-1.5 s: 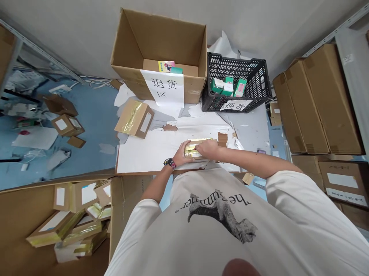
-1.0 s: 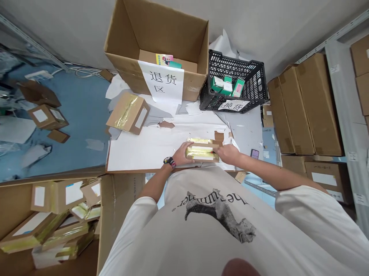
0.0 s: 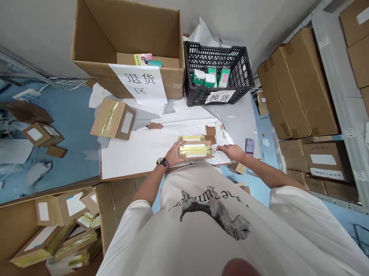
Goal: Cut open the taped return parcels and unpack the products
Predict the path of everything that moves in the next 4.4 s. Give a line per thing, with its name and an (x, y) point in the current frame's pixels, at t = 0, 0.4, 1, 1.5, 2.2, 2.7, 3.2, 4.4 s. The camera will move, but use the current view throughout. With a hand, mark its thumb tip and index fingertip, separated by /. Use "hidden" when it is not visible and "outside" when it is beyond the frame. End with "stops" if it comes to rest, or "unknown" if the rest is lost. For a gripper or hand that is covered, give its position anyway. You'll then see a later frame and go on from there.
small yellow-taped cardboard parcel: (195, 148) (194, 148) (193, 146) (194, 146) (194, 146) (184, 129) (178, 137) (169, 147)
red and black utility knife: (219, 149) (216, 147) (210, 152) (221, 143) (212, 140) stops
left hand: (188, 160)/(185, 141) (188, 160)/(184, 141) (199, 149)/(201, 141) (202, 150)/(202, 141) (186, 160)/(187, 141) (172, 132)/(171, 129) (167, 147)/(175, 150) (153, 153)/(151, 139)
right hand: (223, 151)/(218, 148) (220, 151)/(217, 150) (214, 155)/(211, 146) (221, 148)/(221, 141) (213, 143)/(214, 140) (202, 144)/(203, 141) (189, 138)/(190, 134) unknown

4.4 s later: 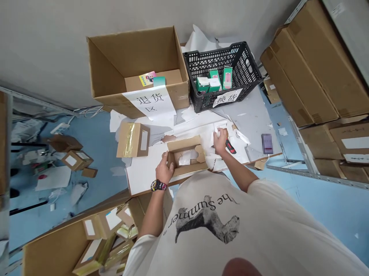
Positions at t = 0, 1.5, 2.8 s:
small yellow-taped cardboard parcel: (187, 156) (200, 150) hidden
left hand: (173, 164)/(168, 151) (184, 156)/(179, 141) unknown

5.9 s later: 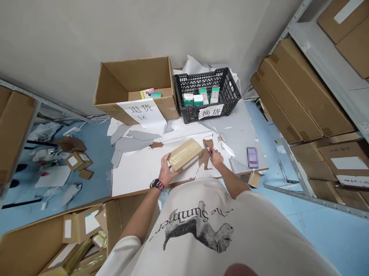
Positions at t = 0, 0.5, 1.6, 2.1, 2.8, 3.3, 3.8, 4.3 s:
red and black utility knife: (210, 152) (201, 149) (190, 155) (209, 150) (208, 150) (186, 157) (184, 157) (211, 150)
left hand: (179, 172)/(172, 154) (183, 170)/(170, 151) (183, 167)/(174, 150) stops
right hand: (212, 158)/(212, 152) (205, 152)/(199, 147) (194, 154)/(193, 154) (213, 150)/(208, 149) (213, 152)/(210, 148) (194, 159)/(187, 156) (191, 158)/(188, 155) (218, 152)/(212, 149)

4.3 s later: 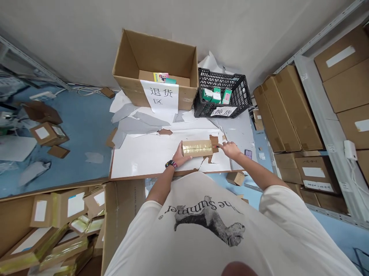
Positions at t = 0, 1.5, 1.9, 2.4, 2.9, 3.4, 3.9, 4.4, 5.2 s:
red and black utility knife: (219, 146) (217, 150) (216, 149) (225, 141) (221, 148) (217, 146) (230, 152) (180, 148) (178, 157)
left hand: (192, 158)/(181, 140) (203, 145)/(203, 139) (203, 145)/(204, 139) (204, 148)/(205, 142) (205, 155)/(206, 147) (204, 155)/(207, 147) (206, 153)/(208, 143) (185, 150)/(181, 146) (178, 158)/(175, 161)
right hand: (225, 148)/(219, 145) (220, 154)/(215, 148) (219, 153)/(214, 146) (228, 145)/(223, 140) (222, 148)/(218, 150) (215, 145)/(216, 147) (225, 146)/(223, 148) (195, 154)/(191, 149) (192, 155)/(191, 150)

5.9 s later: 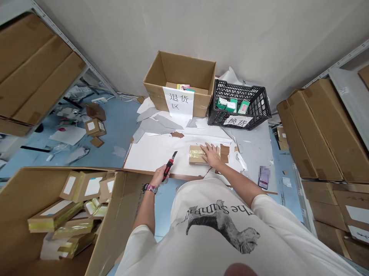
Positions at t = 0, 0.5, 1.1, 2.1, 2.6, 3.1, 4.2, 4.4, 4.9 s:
red and black utility knife: (170, 165) (182, 162) (183, 156) (173, 153) (169, 157) (173, 154) (202, 154) (199, 153) (199, 153)
left hand: (167, 163)/(172, 167) (182, 167)/(182, 161) (181, 162)/(182, 155) (174, 156)/(170, 152) (191, 155)/(191, 148) (175, 161)/(173, 153) (192, 160)/(190, 146) stops
right hand: (203, 156)/(201, 146) (202, 154)/(199, 145) (203, 154)/(199, 146) (215, 151)/(218, 146) (219, 155)/(217, 150) (218, 158)/(214, 161) (205, 155)/(199, 152) (203, 155)/(196, 152) (205, 156)/(199, 154)

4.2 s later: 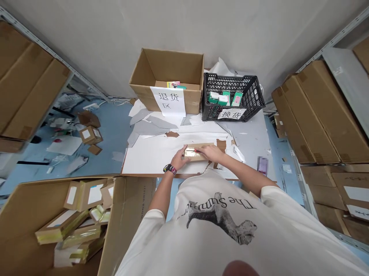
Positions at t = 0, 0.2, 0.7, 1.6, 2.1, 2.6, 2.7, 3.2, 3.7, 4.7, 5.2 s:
red and black utility knife: (198, 152) (194, 151) (194, 151) (224, 149) (224, 150) (226, 153) (234, 155) (229, 156) (219, 156) (219, 154) (222, 151)
left hand: (190, 158)/(186, 144) (190, 159)/(187, 144) (190, 159)/(187, 145) (189, 159)/(186, 145) (188, 158)/(186, 144) (188, 158)/(187, 144) (188, 158)/(187, 144) (205, 151)/(206, 142) (207, 148)/(207, 142) stops
right hand: (201, 153)/(195, 149) (199, 152)/(192, 150) (201, 153)/(196, 151) (228, 151)/(221, 148) (229, 152)/(223, 149) (233, 157)/(227, 153) (237, 157)/(233, 154) (232, 159)/(227, 152) (224, 162)/(219, 153) (222, 160)/(220, 152) (226, 156)/(220, 149)

